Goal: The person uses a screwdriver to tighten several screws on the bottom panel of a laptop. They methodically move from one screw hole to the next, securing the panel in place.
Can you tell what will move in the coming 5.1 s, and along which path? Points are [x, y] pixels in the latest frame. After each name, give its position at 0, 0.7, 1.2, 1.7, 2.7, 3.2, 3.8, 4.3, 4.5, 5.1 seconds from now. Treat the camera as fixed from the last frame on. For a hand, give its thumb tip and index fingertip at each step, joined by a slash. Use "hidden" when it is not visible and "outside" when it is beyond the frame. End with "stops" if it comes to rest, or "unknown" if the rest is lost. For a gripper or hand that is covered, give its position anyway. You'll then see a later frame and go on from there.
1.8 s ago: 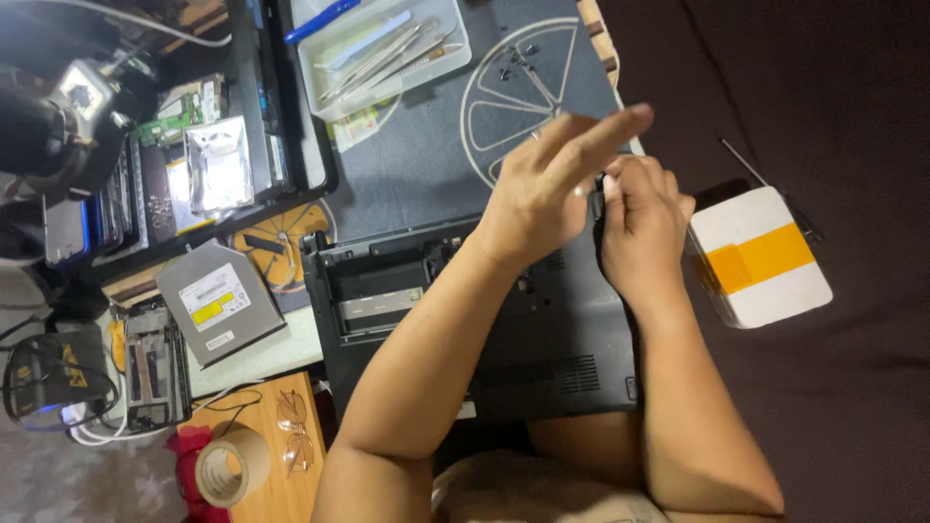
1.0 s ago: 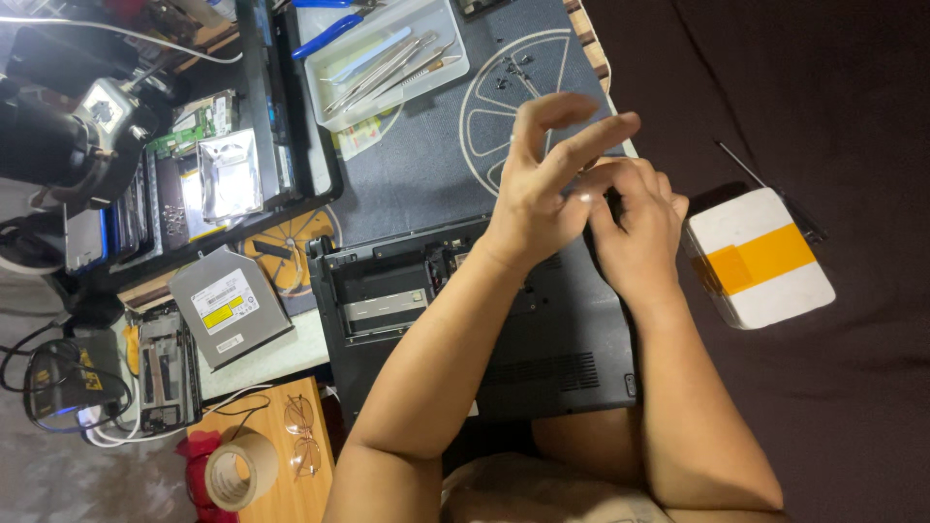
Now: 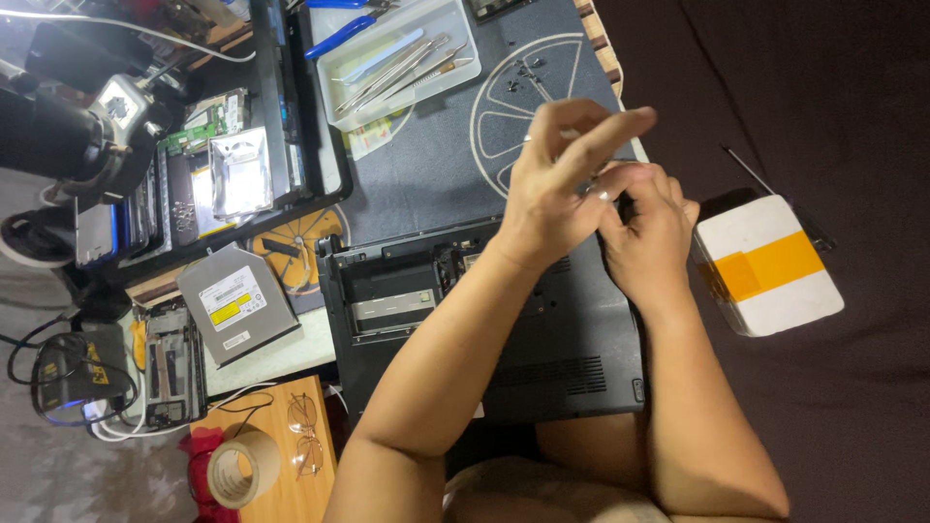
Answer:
precision screwdriver with red cap: [593, 186] hidden hidden [511, 128] [437, 202] [445, 213] [399, 208] [362, 204] [359, 188] [318, 173]
left hand: [625, 165]/[625, 115] [610, 167]/[640, 124] [606, 171]/[636, 129] [527, 138]/[484, 103] [450, 204]/[407, 157] [462, 214]/[425, 158] [387, 200]/[364, 159] [344, 198]/[310, 175] [345, 178]/[320, 154] [334, 176]/[267, 176]
right hand: [588, 201]/[601, 174] [596, 197]/[608, 176] [593, 195]/[603, 175] [593, 198]/[594, 177] [613, 156]/[612, 117] [541, 95]/[548, 82] [534, 75]/[539, 67] [454, 130]/[453, 100] [444, 135]/[446, 106] [435, 146]/[443, 113]

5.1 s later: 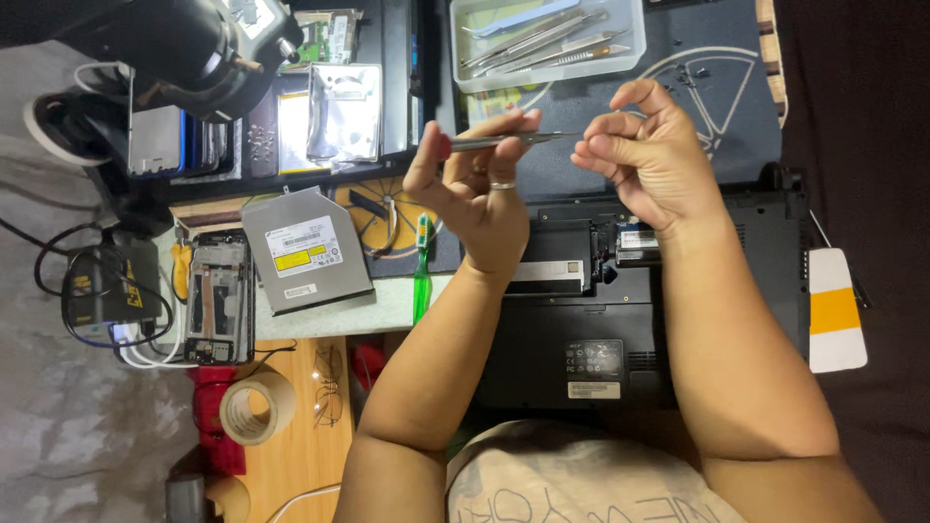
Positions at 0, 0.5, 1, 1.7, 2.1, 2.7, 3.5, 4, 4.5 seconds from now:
precision screwdriver with red cap: [497, 141] [514, 143] [508, 143] [511, 145] [510, 146] [503, 146] [401, 202] [412, 210] [417, 210]
left hand: [507, 146]/[442, 130] [526, 150]/[459, 126] [522, 148]/[456, 129] [537, 151]/[461, 131] [539, 153]/[467, 133] [532, 151]/[458, 132] [430, 200]/[363, 187] [434, 211]/[384, 190] [438, 209]/[394, 190]
right hand: [597, 133]/[617, 99] [591, 135]/[616, 106] [593, 137]/[615, 109] [595, 132]/[616, 106] [594, 135]/[613, 108] [593, 135]/[609, 105] [489, 220]/[527, 214] stops

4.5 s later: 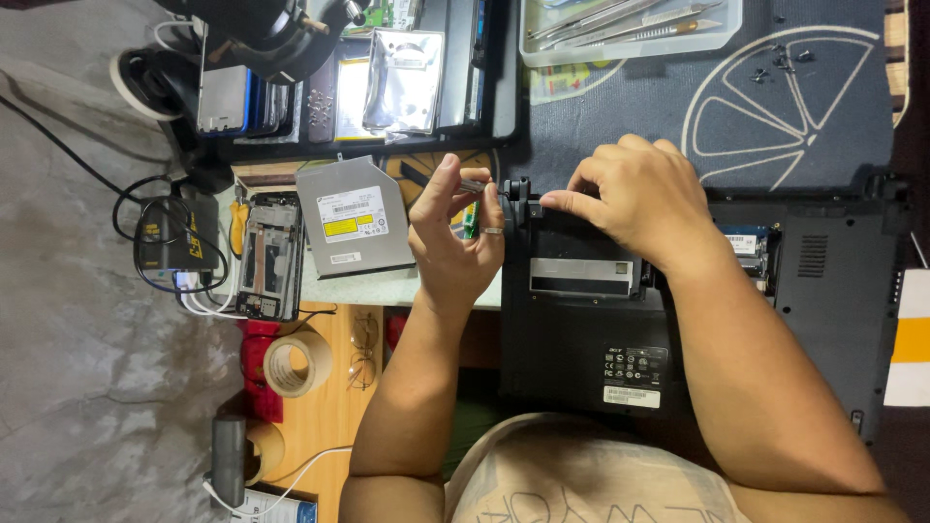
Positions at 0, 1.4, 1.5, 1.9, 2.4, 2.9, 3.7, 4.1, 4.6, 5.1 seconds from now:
precision screwdriver with red cap: [471, 186] [492, 177] hidden hidden hidden hidden [507, 181] stops
left hand: [493, 187]/[450, 163] [511, 169]/[484, 139] [508, 170]/[505, 142] [508, 180]/[505, 152] [492, 177]/[469, 156] [509, 179]/[504, 154] [505, 177]/[500, 154] [495, 169]/[485, 140] [501, 176]/[496, 150] [502, 173]/[499, 143]
right hand: [543, 206]/[584, 201] [544, 207]/[585, 202] [543, 207]/[584, 202] [545, 209]/[585, 202] [545, 207]/[582, 200] [545, 207]/[583, 199] [527, 216]/[516, 188] stops

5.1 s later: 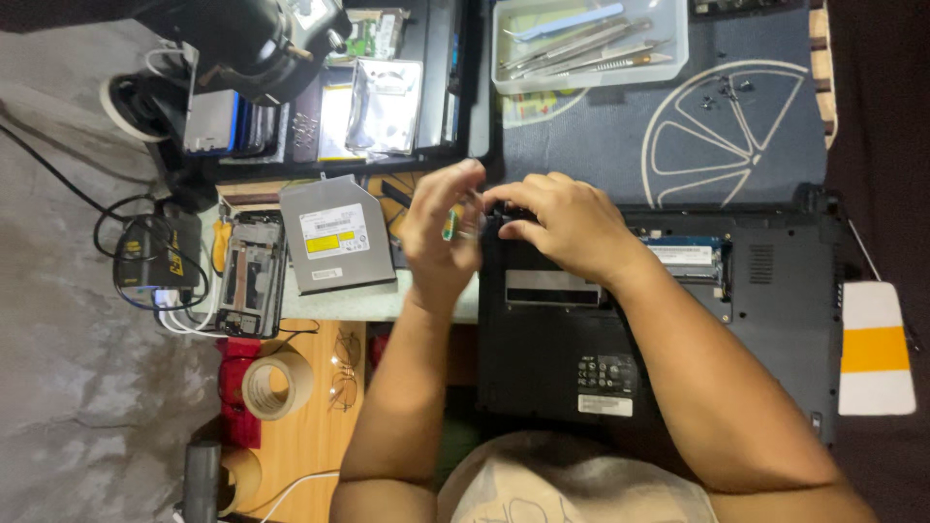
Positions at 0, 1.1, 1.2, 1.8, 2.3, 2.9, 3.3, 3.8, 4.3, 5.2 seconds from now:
left hand: [476, 192]/[472, 165] [484, 194]/[477, 165] [477, 193]/[470, 168] [472, 193]/[461, 168] [472, 189]/[464, 170] [479, 193]/[479, 166] [470, 184]/[452, 158] [478, 198]/[465, 167] [480, 195]/[474, 162] [471, 190]/[447, 162]

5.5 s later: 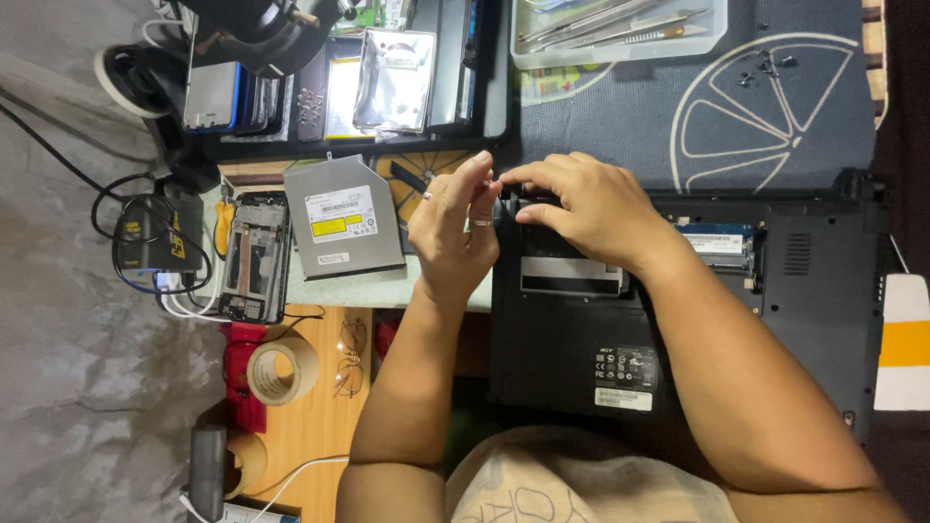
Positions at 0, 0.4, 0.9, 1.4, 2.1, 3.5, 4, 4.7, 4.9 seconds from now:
precision screwdriver with red cap: [488, 177] [466, 163] [527, 129] [547, 133] [531, 116] [562, 127] [571, 140] [581, 134] [576, 134]
left hand: [493, 177]/[482, 157] [502, 144]/[485, 122] [524, 131]/[473, 88] [546, 127]/[497, 80] [535, 115]/[470, 76] [573, 130]/[507, 92] [590, 144]/[523, 113] [605, 148]/[531, 116] [602, 142]/[525, 109]
right hand: [518, 216]/[508, 180] [526, 218]/[515, 181] [788, 75]/[794, 58] [749, 85]/[760, 85] [643, 126]/[644, 102] [636, 142]/[655, 92] [640, 147]/[651, 99] [653, 132]/[672, 95] [650, 131]/[670, 96]

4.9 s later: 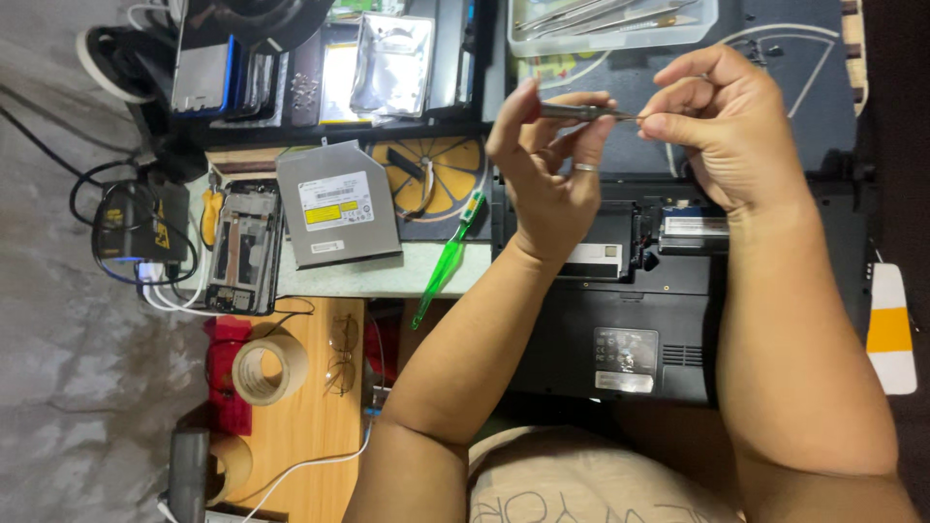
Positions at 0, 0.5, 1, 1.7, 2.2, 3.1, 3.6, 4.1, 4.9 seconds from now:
precision screwdriver with red cap: [580, 112] [574, 107] [576, 109] [572, 111] [471, 151] [471, 221] [492, 225] [502, 227] [540, 226]
black Acer laptop: [673, 292] [673, 292] [673, 292] [673, 292] [673, 292] [687, 308] [684, 309] [685, 313] [691, 296]
tiny black screw: [639, 119] [639, 121] [639, 123] [639, 124] [552, 158] [523, 236] hidden hidden [611, 250]
left hand: [605, 122]/[531, 87] [603, 119]/[529, 83] [600, 122]/[528, 87] [597, 124]/[525, 88] [494, 146]/[406, 120] [500, 227]/[439, 192] [508, 229]/[476, 195] [514, 229]/[491, 197] [554, 239]/[485, 194]
right hand: [648, 115]/[666, 80] [650, 118]/[662, 76] [646, 124]/[655, 78] [645, 127]/[654, 81] [582, 220]/[582, 181] [622, 211]/[629, 184] [622, 214]/[627, 185] [620, 213]/[627, 188] [620, 210]/[620, 181]

